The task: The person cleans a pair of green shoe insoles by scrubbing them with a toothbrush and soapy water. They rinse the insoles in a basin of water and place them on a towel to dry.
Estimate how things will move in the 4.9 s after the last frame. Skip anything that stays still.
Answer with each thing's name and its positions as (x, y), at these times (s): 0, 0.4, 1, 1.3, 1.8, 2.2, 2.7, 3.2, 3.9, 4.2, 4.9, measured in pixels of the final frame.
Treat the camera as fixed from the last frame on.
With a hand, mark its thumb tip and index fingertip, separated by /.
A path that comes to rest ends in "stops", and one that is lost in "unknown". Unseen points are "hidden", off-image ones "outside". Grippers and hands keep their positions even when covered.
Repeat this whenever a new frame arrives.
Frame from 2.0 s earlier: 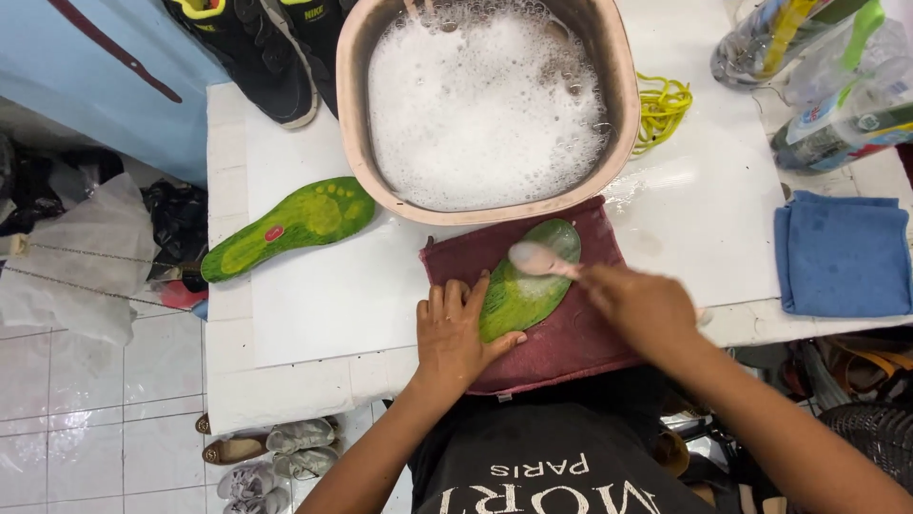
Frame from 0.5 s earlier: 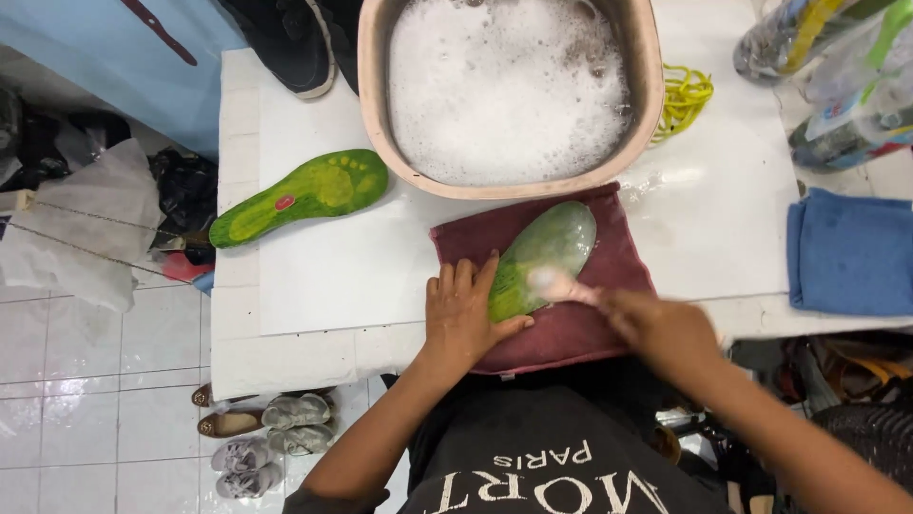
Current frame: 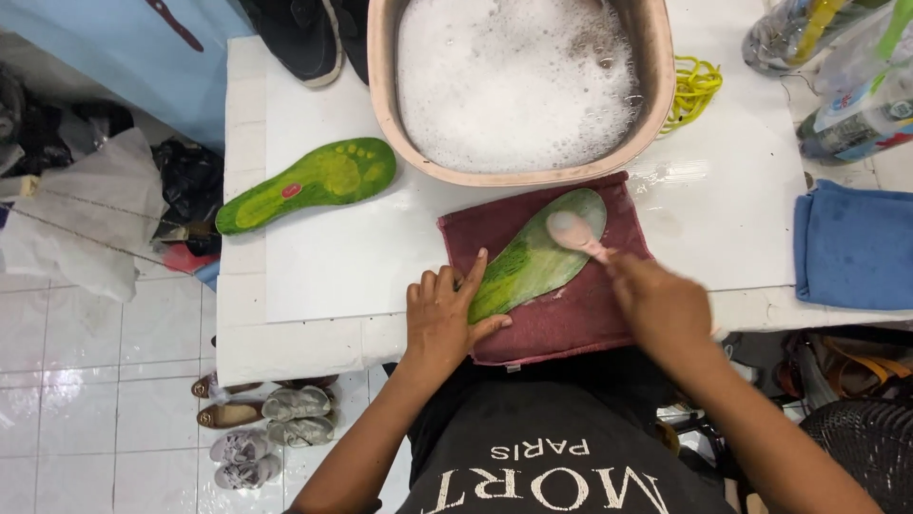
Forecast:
green shoe insole: (532, 260) (532, 261) (538, 266) (538, 259) (560, 256) (570, 259) (560, 283) (438, 135) (531, 103) (518, 59) (515, 49)
pink long-handled brush: (622, 266) (626, 259) (592, 288) (588, 321) (697, 252) (734, 202) (630, 97) (675, 72) (777, 155) (763, 171) (751, 174)
left hand: (509, 328)/(486, 255) (511, 327)/(486, 254) (512, 326)/(485, 256) (510, 324)/(484, 256) (531, 304)/(504, 243) (538, 288)/(533, 266) (519, 313)/(517, 295) (473, 186)/(450, 133) (529, 91)/(518, 90) (515, 29)/(499, 31) (525, 7)/(509, 4)
right hand: (607, 292)/(607, 284) (610, 285)/(608, 274) (596, 289)/(591, 276) (602, 323)/(597, 308) (689, 262)/(686, 248) (718, 202)/(713, 191) (638, 76)/(645, 86) (662, 69)/(655, 71) (762, 142)/(746, 145) (754, 160)/(736, 164) (737, 169)/(730, 167)

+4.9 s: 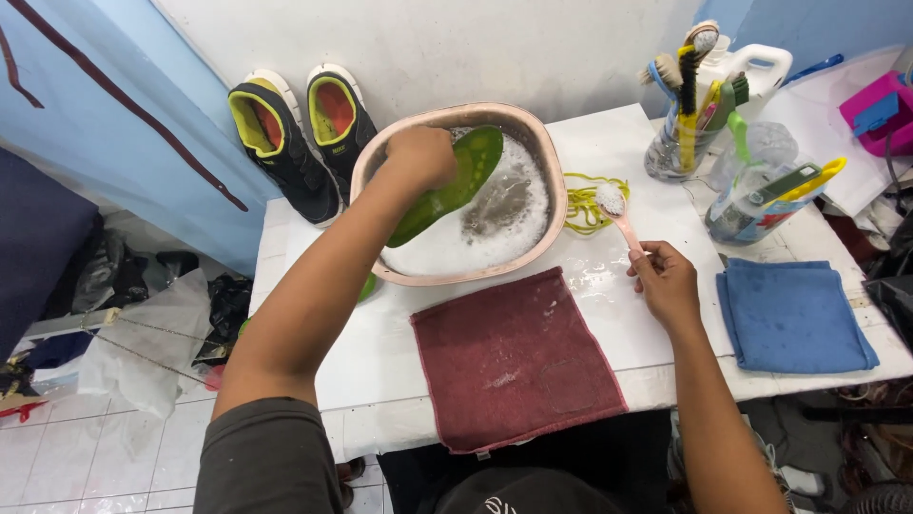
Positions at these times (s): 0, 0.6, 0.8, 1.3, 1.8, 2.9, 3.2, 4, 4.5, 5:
green shoe insole: (448, 186) (464, 215) (474, 219) (454, 194) (452, 153) (368, 99) (370, 102) (389, 105) (379, 112) (397, 117)
pink long-handled brush: (638, 253) (631, 257) (627, 258) (634, 257) (625, 261) hidden hidden (554, 247) stops
left hand: (447, 160)/(439, 159) (466, 189)/(453, 184) (472, 198)/(464, 191) (452, 161)/(444, 155) (431, 117)/(423, 125) (343, 118)/(346, 123) (346, 120)/(349, 126) (368, 119)/(361, 132) (357, 123)/(337, 124) (372, 123)/(357, 121)
right hand: (634, 251)/(633, 249) (627, 253)/(628, 251) (624, 255)/(627, 252) (627, 253)/(630, 253) (626, 261)/(630, 259) (450, 158)/(448, 154) (429, 198)/(428, 184) (410, 32)/(396, 45) (478, 154)/(473, 172) (465, 107)/(457, 105)

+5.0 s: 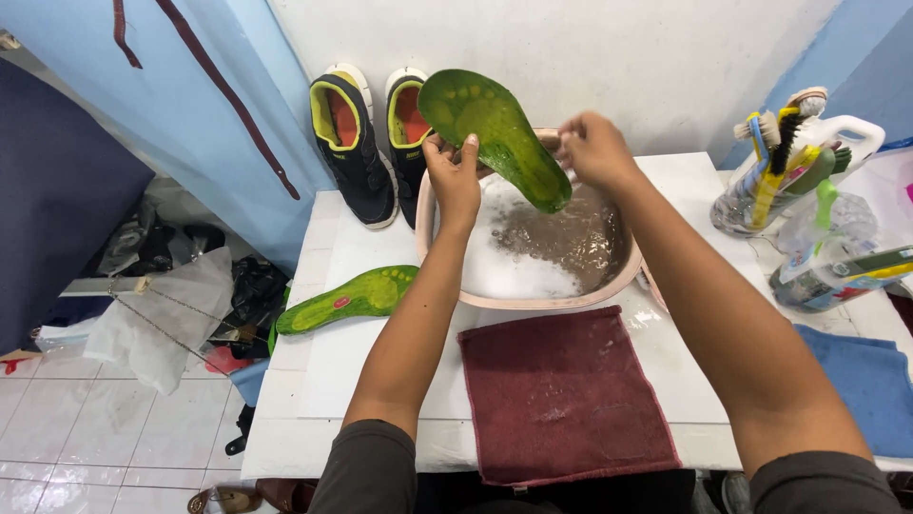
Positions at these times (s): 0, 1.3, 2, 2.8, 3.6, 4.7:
green shoe insole: (496, 137) (541, 178) (547, 180) (536, 149) (578, 211) (551, 207)
left hand: (471, 139)/(453, 135) (444, 149)/(473, 176) (467, 146)/(481, 153) (487, 138)/(457, 123) (481, 147)/(477, 143) (497, 160)/(493, 157)
right hand: (569, 138)/(559, 134) (597, 202)/(595, 203) (614, 205)/(608, 206) (556, 176)/(563, 162) (576, 203)/(581, 191) (550, 205)/(550, 188)

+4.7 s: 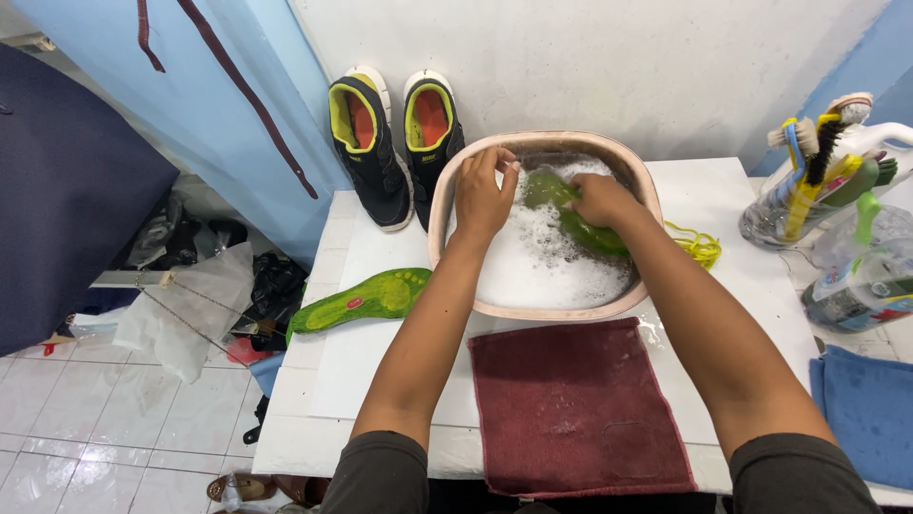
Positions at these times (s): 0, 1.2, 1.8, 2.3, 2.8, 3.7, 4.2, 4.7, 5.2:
green shoe insole: (571, 213) (565, 179) (567, 201) (560, 148) (573, 132) (560, 156) (549, 100) (510, 152) (515, 165)
left hand: (516, 165)/(511, 161) (497, 151)/(497, 155) (489, 153)/(489, 154) (504, 150)/(489, 133) (526, 161)/(527, 145) (534, 167)/(538, 158) (509, 159)/(523, 153) (523, 145)/(526, 99) (500, 114)/(518, 95)
right hand: (569, 211)/(571, 193) (589, 181)/(584, 162) (574, 203)/(575, 192) (609, 137)/(607, 131) (611, 93)/(632, 83) (563, 108)/(589, 83) (531, 190)/(535, 192) (552, 218)/(550, 192) (565, 224)/(545, 234)

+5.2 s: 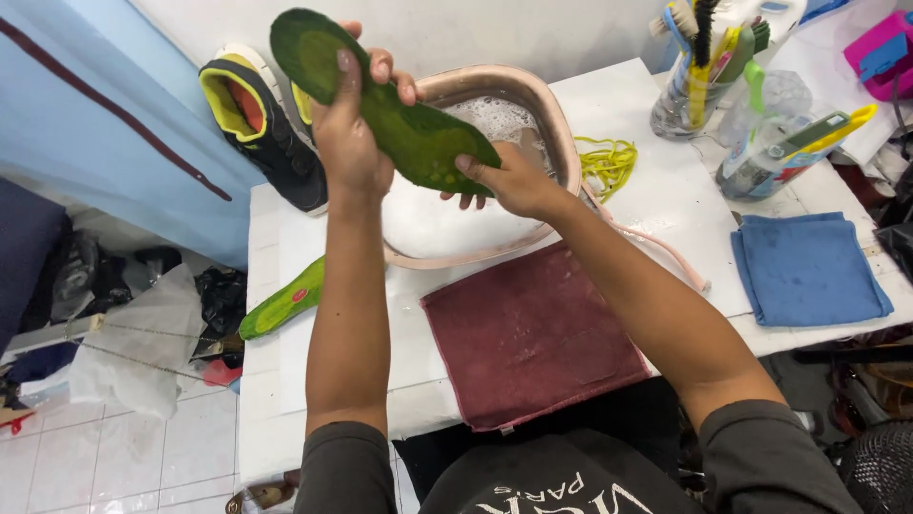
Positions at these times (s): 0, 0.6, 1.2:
green shoe insole: (385, 109) (389, 333) (494, 337)
left hand: (342, 55)/(357, 30) (307, 356)/(301, 313) (429, 343)/(419, 329)
right hand: (456, 158)/(448, 174) (587, 295)/(592, 287) (538, 354)/(542, 321)

